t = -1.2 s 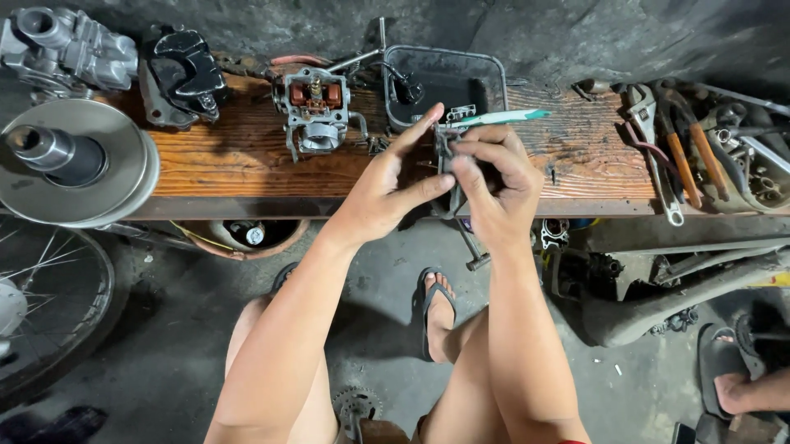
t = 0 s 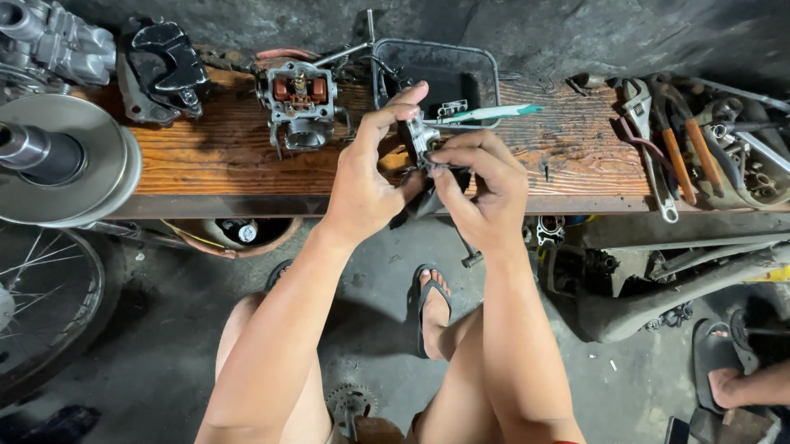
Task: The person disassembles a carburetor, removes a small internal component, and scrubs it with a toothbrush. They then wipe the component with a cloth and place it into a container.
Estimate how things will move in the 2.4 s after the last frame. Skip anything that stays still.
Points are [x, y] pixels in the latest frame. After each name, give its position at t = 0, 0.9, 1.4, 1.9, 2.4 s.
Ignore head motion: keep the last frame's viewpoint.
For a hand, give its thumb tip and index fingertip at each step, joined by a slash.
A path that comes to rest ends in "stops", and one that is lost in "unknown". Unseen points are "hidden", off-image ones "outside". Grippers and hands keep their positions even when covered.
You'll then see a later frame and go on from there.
small metal carburetor cover: [418, 139] [427, 151] [432, 153] [432, 155] [427, 143]
left hand: [425, 173]/[419, 115] [424, 165]/[436, 117] [427, 167]/[442, 124] [429, 169]/[440, 121] [423, 177]/[424, 117]
right hand: [439, 162]/[437, 153] [456, 152]/[449, 149] [451, 155]/[441, 154] [454, 153]/[447, 152] [442, 181]/[441, 167]

